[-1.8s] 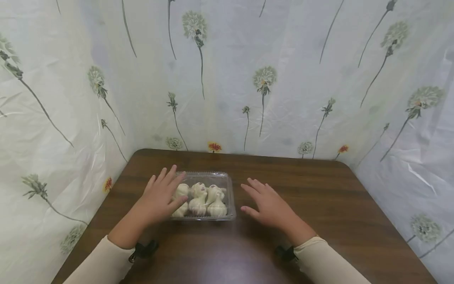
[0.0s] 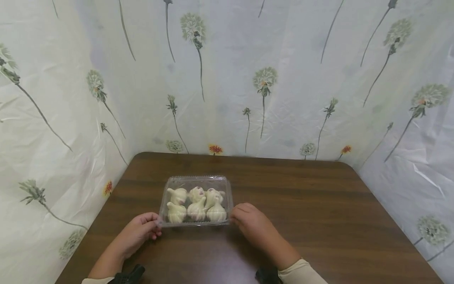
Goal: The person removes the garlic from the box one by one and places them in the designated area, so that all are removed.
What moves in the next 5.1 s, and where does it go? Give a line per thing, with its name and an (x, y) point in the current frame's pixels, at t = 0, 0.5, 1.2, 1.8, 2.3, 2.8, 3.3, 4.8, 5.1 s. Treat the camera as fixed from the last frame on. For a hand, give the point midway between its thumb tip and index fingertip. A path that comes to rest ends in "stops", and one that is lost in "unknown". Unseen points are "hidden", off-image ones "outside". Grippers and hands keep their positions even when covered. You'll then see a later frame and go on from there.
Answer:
left hand: (172, 222) (173, 225) (170, 211) (175, 205) stops
right hand: (240, 216) (240, 214) (242, 199) (248, 167) (244, 169) (241, 175) (241, 175) (222, 210) (219, 210)

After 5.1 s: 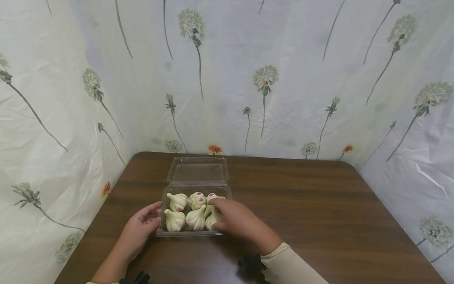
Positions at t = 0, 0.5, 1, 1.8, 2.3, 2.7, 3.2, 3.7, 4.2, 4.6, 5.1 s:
white garlic bulb with purple streaks: (213, 220) (214, 219) (212, 213) (221, 198) (236, 187) (251, 190) (266, 193) (280, 196) (288, 194) (285, 197) (284, 196)
right hand: (219, 212) (220, 213) (222, 211) (233, 195) (247, 185) (262, 187) (275, 190) (290, 193) (297, 192) stops

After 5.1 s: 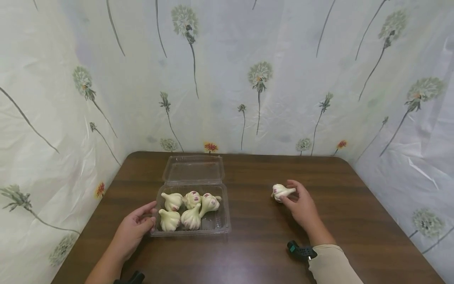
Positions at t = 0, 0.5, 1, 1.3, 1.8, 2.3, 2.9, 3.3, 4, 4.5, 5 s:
right hand: (290, 186) (290, 186) (292, 184) (294, 181) (272, 188) (250, 204) (232, 203) (223, 199) (213, 198) (208, 201) (214, 198)

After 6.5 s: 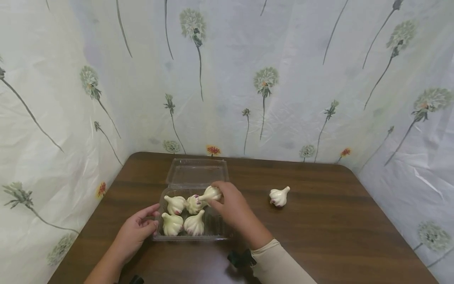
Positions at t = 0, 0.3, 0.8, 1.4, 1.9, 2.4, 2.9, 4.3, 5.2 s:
white garlic bulb with purple streaks: (211, 194) (217, 194) (237, 190) (258, 193) (277, 198) (293, 199) (298, 200) stops
right hand: (219, 192) (225, 191) (246, 186) (266, 190) (285, 192) (302, 191) (308, 193) (304, 196) (286, 196)

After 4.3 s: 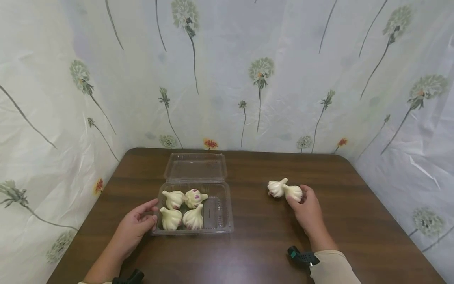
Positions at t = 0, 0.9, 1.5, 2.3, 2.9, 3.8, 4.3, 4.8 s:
right hand: (301, 187) (284, 187) (239, 210) (215, 214) (207, 213) (197, 212) stops

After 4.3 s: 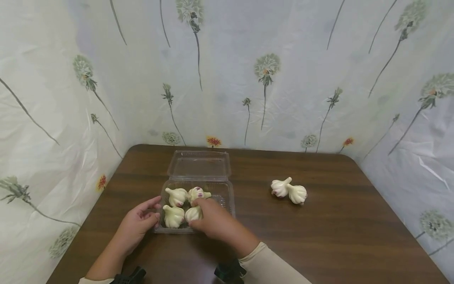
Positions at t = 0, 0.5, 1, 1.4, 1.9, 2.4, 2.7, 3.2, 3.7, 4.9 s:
white garlic bulb with purple streaks: (194, 215) (194, 214) (194, 211) (196, 204) (207, 195) (220, 190) (231, 189) (245, 189) (265, 192) (314, 196)
right hand: (201, 212) (201, 211) (201, 208) (205, 200) (214, 191) (229, 186) (239, 186) (255, 187) (274, 188) (322, 190)

